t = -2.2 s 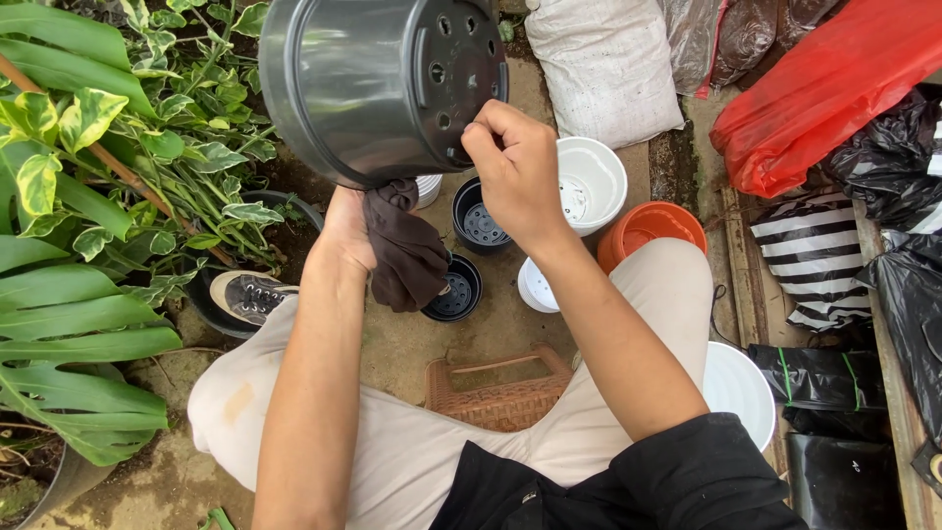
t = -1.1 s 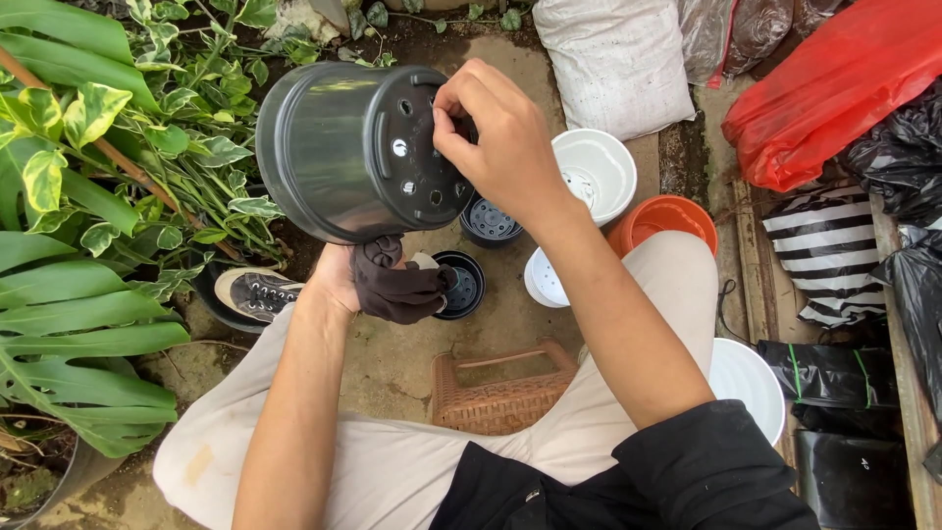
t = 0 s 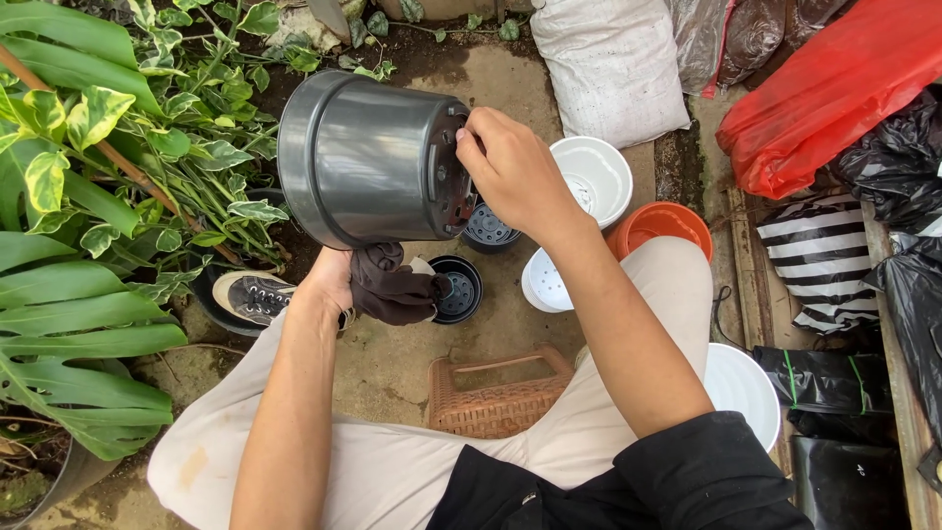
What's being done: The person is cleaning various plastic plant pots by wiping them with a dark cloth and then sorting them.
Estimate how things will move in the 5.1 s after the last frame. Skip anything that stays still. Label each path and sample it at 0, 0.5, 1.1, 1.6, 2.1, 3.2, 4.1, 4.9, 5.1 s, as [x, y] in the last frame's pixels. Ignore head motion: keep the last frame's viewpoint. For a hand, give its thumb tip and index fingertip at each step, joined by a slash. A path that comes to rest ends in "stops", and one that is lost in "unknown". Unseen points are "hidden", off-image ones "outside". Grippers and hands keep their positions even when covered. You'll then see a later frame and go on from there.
black plastic plant pot: [377, 160] [396, 156] [349, 156] [340, 153] [339, 158] [330, 150] stops
left hand: [354, 226]/[363, 241] [341, 243]/[352, 260] [350, 249]/[361, 267] [351, 254]/[361, 274] [347, 260]/[357, 282] [349, 268]/[358, 293] [350, 275]/[358, 302] [351, 275]/[358, 305] [355, 222]/[360, 256]
right hand: [461, 126]/[468, 153] [484, 143]/[489, 153] [457, 185]/[445, 163] [446, 196]/[443, 197] [495, 151]/[496, 154] [440, 190]/[445, 196] [443, 177]/[436, 185] [433, 185]/[435, 175] [437, 193]/[439, 187]

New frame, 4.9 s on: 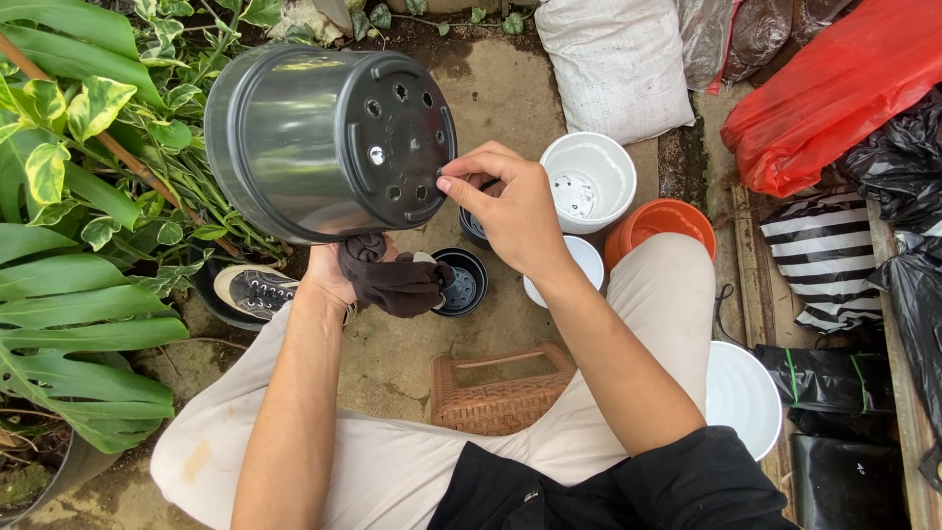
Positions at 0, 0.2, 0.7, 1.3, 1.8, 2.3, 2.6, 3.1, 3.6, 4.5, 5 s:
black plastic plant pot: [331, 143] [338, 147] [344, 145] [310, 145] [334, 151] [367, 158] [370, 167] [375, 166] [379, 168] [429, 174] [433, 182]
dark brown cloth: [390, 278] [391, 281] [390, 281] [388, 281] [393, 285] [397, 289] [398, 291] [399, 290] [396, 293] [404, 296] [396, 295]
left hand: [356, 271]/[362, 302] [360, 218]/[365, 253] [357, 211]/[362, 248] [343, 218]/[346, 251] [357, 219]/[359, 248] [372, 214]/[380, 241] [381, 207]/[393, 228] [374, 237]/[388, 245] [380, 195]/[392, 199] [379, 211]/[390, 242] [373, 206]/[371, 249]
right hand: [441, 182]/[443, 172] [445, 190]/[447, 183] [455, 186]/[459, 188] [488, 162]/[462, 167] [442, 164]/[439, 169] [464, 143]/[465, 152] [454, 140]/[455, 124] [467, 140]/[467, 115] [458, 132]/[457, 136] [495, 145]/[479, 139] [504, 153]/[482, 148]

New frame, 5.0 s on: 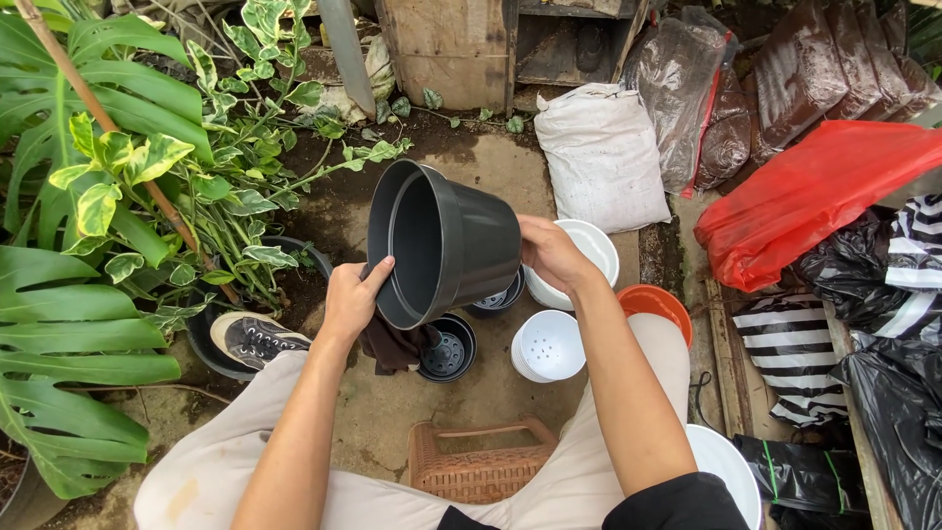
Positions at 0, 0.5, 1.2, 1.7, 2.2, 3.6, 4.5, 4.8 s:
black plastic plant pot: [442, 243] [450, 274] [410, 194] [479, 224] [464, 262] [415, 210] [447, 198] [413, 207]
dark brown cloth: [395, 343] [383, 343] [383, 324] [351, 277] [336, 260] [454, 179] [442, 300] [443, 262]
left hand: [384, 259]/[377, 298] [411, 259]/[376, 295] [345, 220]/[342, 273] [314, 195]/[317, 241] [292, 191]/[303, 197] [375, 208]/[368, 172] [392, 246]/[379, 195] [362, 226]/[354, 185]
right hand: [507, 224]/[488, 218] [517, 248]/[508, 251] [544, 219]/[520, 236] [500, 247]/[506, 236] [492, 283]/[490, 273] [453, 217]/[439, 193] [405, 231]/[392, 205] [456, 224]/[445, 206]

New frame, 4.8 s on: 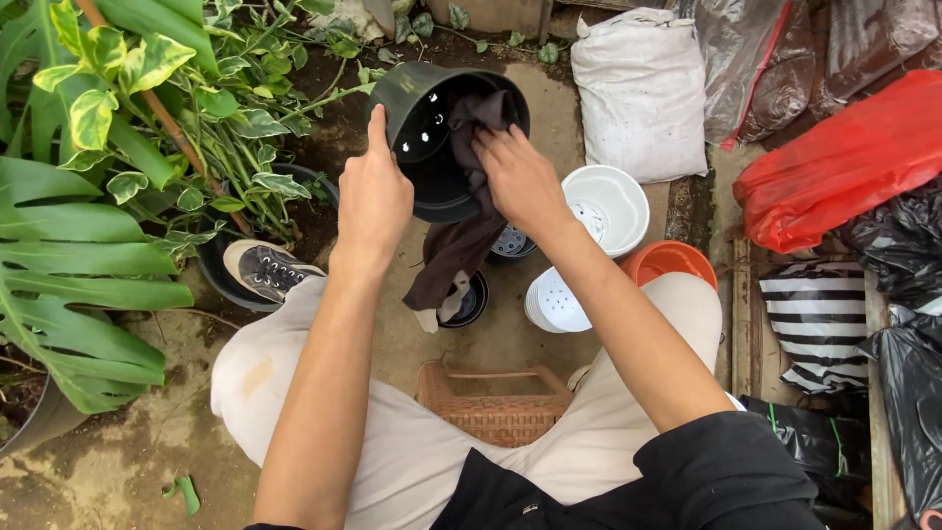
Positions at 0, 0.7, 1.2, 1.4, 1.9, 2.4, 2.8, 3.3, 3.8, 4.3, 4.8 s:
black plastic plant pot: [442, 141] [507, 121] [484, 107] [461, 118] [437, 139] [437, 138] [475, 180] [481, 199] [479, 205] [496, 166] [488, 191]
dark brown cloth: [468, 206] [469, 227] [471, 237] [473, 241] [473, 252] [519, 201] [522, 180] [520, 230] [521, 224] [504, 189] [538, 170]
left hand: [384, 160]/[377, 112] [440, 191]/[454, 110] [464, 168]/[394, 133] [429, 131]/[442, 132] [461, 144]/[460, 177] [459, 185]/[465, 132] [477, 230]/[501, 216] [494, 248]/[514, 241] [493, 253]/[512, 229] [475, 221]/[494, 209] [484, 247]/[505, 240]
right hand: [485, 164]/[474, 143] [564, 129]/[522, 104] [524, 141]/[522, 131] [507, 150]/[497, 141] [498, 185]/[466, 209] [596, 183]/[592, 175] [513, 182]/[535, 133] [544, 192]/[548, 152] [536, 220]/[541, 178] [492, 239]/[487, 198] [517, 223]/[525, 175]

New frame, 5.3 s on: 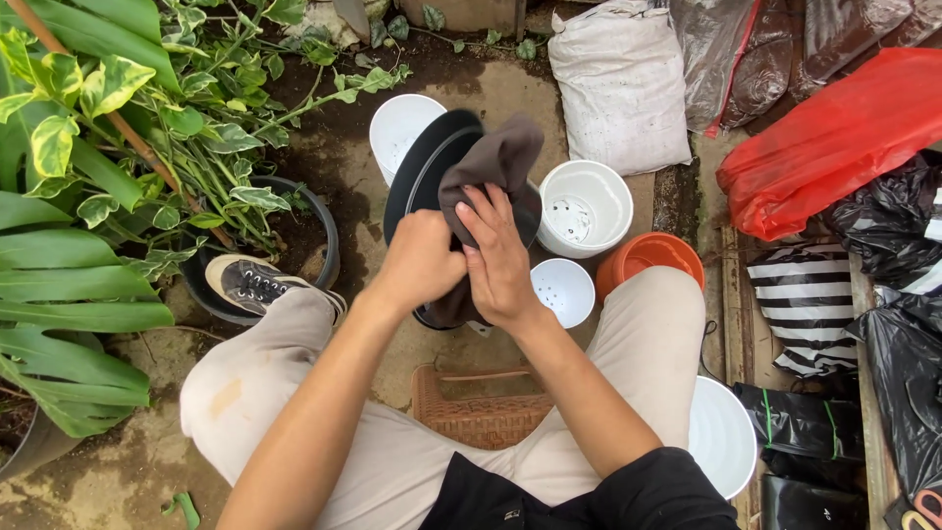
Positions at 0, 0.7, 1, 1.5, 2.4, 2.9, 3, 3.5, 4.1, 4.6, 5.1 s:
black plastic plant pot: [453, 191] [500, 223] [487, 204] [467, 193] [442, 184] [422, 166] [410, 157] [430, 186] [429, 162] [509, 124] [564, 113]
dark brown cloth: [486, 184] [555, 233] [559, 197] [573, 210] [507, 193] [504, 207] [484, 209] [472, 177] [479, 229] [511, 232] [471, 226]
left hand: [453, 247]/[443, 257] [438, 259]/[452, 244] [439, 253]/[440, 217] [433, 225]/[433, 181] [425, 227]/[420, 187] [410, 206]/[394, 178] [396, 193]/[379, 177] [439, 193]/[439, 201] [472, 183]/[448, 161] [530, 249]/[503, 267] [451, 187]/[439, 183]
right hand: [466, 244]/[459, 205] [568, 177]/[556, 153] [591, 169]/[582, 141] [641, 160]/[611, 140] [520, 196]/[512, 157] [538, 189]/[529, 161] [506, 207]/[500, 178] [467, 222]/[461, 189] [451, 238]/[492, 180] [532, 189]/[538, 179] [556, 168]/[559, 159]

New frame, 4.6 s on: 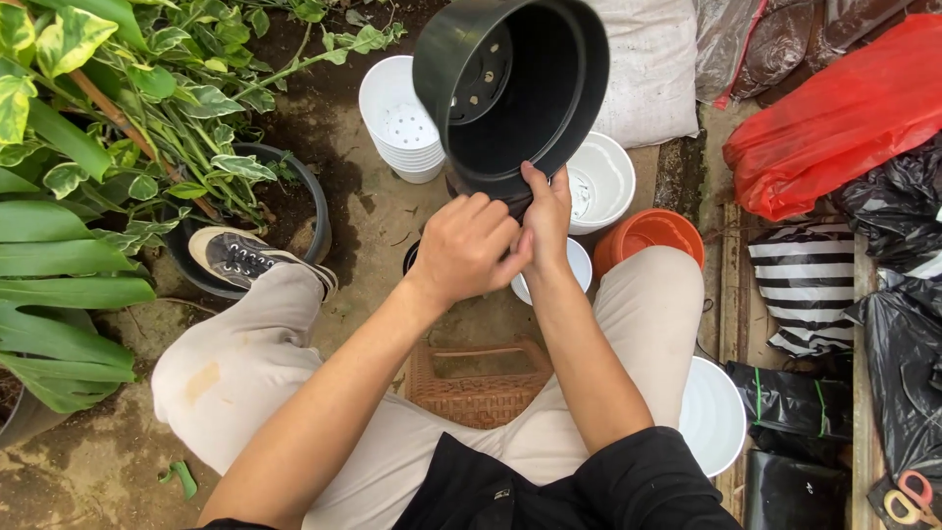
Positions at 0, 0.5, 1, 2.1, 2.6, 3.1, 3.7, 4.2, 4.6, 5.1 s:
black plastic plant pot: [509, 91] [569, 81] [472, 228] [492, 203] [489, 207] [487, 212] [491, 206] [488, 197] [495, 216] [484, 200]
dark brown cloth: [508, 211] [466, 203] [266, 128] [281, 63] [364, 62] [384, 70] [378, 66] [370, 62] [360, 73] [325, 56]
left hand: [528, 231]/[499, 249] [445, 161]/[433, 156] [156, 59]/[164, 63] [289, 51]/[299, 72] [382, 80]/[364, 72] [386, 76]/[373, 72] [377, 79]/[366, 83] [372, 75]/[363, 77] [353, 83]/[344, 83] [323, 61]/[319, 94]
right hand: [532, 164]/[539, 152] [558, 141]/[562, 131] [493, 267]/[491, 261] [498, 233]/[490, 247] [500, 238]/[496, 243] [504, 240]/[502, 246] [508, 236]/[501, 242] [504, 223]/[502, 228] [495, 245]/[517, 256] [494, 226]/[500, 232]

